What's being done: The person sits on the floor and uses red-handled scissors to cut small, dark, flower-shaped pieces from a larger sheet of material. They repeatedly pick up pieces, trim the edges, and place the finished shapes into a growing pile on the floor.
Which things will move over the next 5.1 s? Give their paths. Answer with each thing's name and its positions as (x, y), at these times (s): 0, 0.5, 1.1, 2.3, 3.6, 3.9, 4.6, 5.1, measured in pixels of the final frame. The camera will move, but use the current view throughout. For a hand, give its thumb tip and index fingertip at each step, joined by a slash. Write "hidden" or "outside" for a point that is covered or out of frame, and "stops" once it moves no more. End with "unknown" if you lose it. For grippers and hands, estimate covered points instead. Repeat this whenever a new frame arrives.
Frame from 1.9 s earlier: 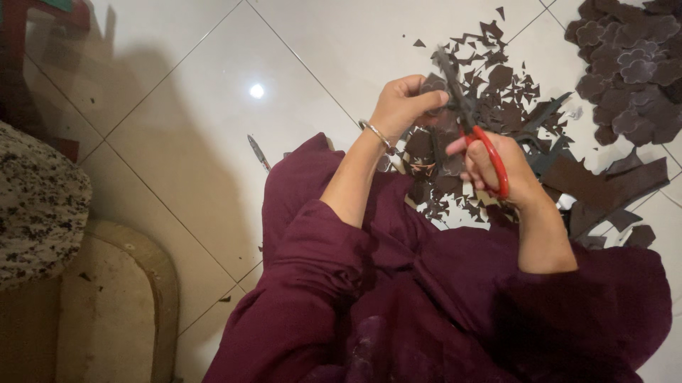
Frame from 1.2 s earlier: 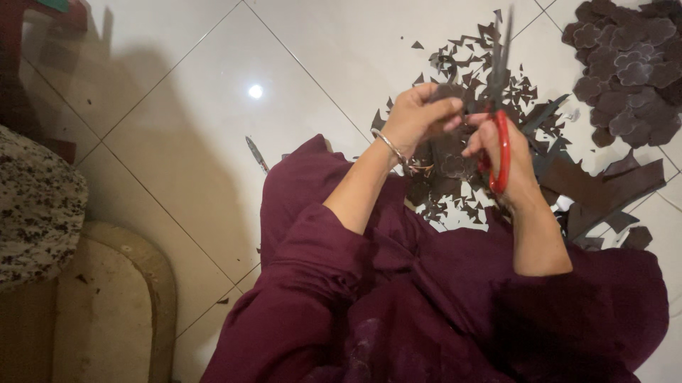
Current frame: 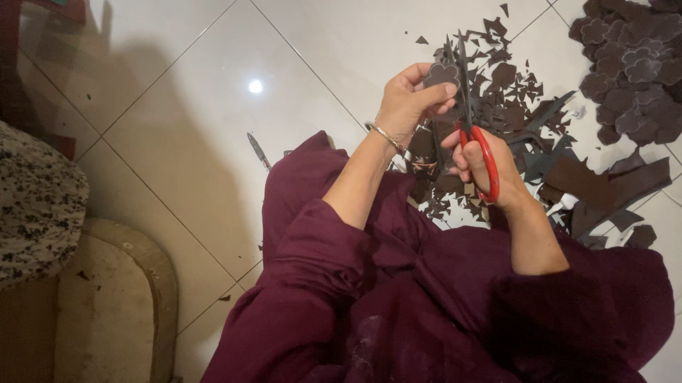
red-handled scissors: (467, 118) (466, 118) (467, 120) (468, 117) hidden hidden (666, 157) (551, 96)
small dark flower-shaped piece: (442, 81) (438, 78) (441, 82) (442, 85) (476, 107) (579, 73) hidden hidden
dark strip with flower outlines: hidden hidden hidden hidden hidden hidden (429, 146) (449, 104)
left hand: (450, 85)/(446, 73) (448, 83)/(443, 76) (449, 86)/(444, 69) (446, 86)/(444, 70) (477, 88)/(476, 91) (603, 76)/(583, 52) (417, 160)/(429, 137) (439, 113)/(446, 95)

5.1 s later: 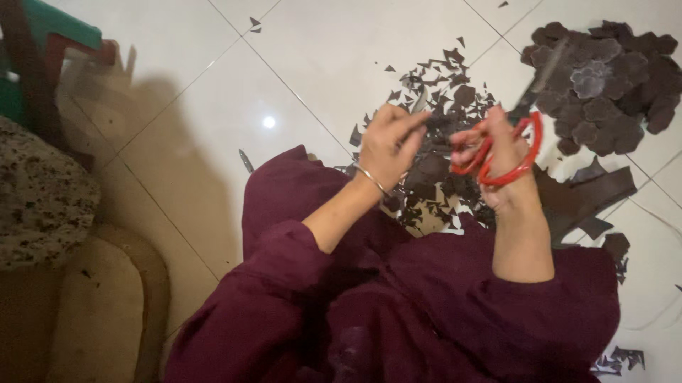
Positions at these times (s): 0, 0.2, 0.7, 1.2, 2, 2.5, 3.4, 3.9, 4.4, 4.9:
red-handled scissors: (518, 115) (489, 113) (480, 116) (523, 110) (502, 121) (437, 150) (436, 146) stops
dark strip with flower outlines: (427, 126) (437, 142) (428, 140) (433, 131) (410, 91) (406, 85) (419, 95) (417, 94) (403, 101) (399, 104)
left hand: (419, 134)/(424, 118) (426, 161)/(436, 141) (422, 134)/(431, 139) (426, 137)/(435, 117) (395, 109)/(398, 102) (395, 104)/(395, 96) (408, 111)/(404, 86) stops
right hand: (493, 115)/(480, 132) (445, 139)/(455, 137) (455, 158)/(463, 146) (473, 137)/(494, 129) (486, 123)/(471, 140) (434, 162)/(425, 176) (435, 153)/(427, 175) (438, 152)/(432, 177) (439, 152)/(436, 178) (440, 152)/(441, 181)

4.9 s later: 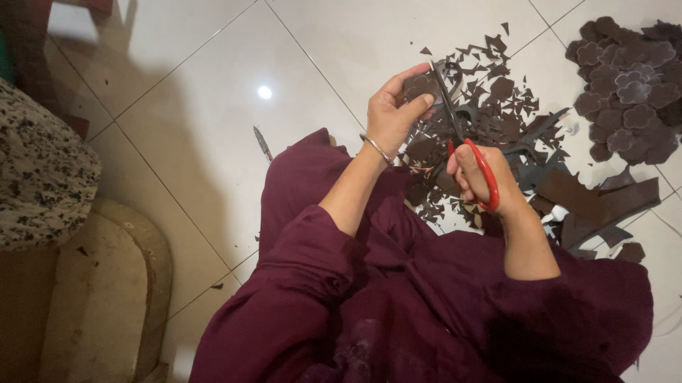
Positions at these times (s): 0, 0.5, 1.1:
red-handled scissors: (460, 135) (478, 124) (466, 132)
dark strip with flower outlines: (421, 88) (422, 92) (441, 106)
left hand: (430, 97)/(427, 67) (428, 99)/(425, 77) (442, 112)/(445, 112)
right hand: (461, 144)/(455, 173) (478, 134)/(453, 152) (458, 145)/(444, 145)

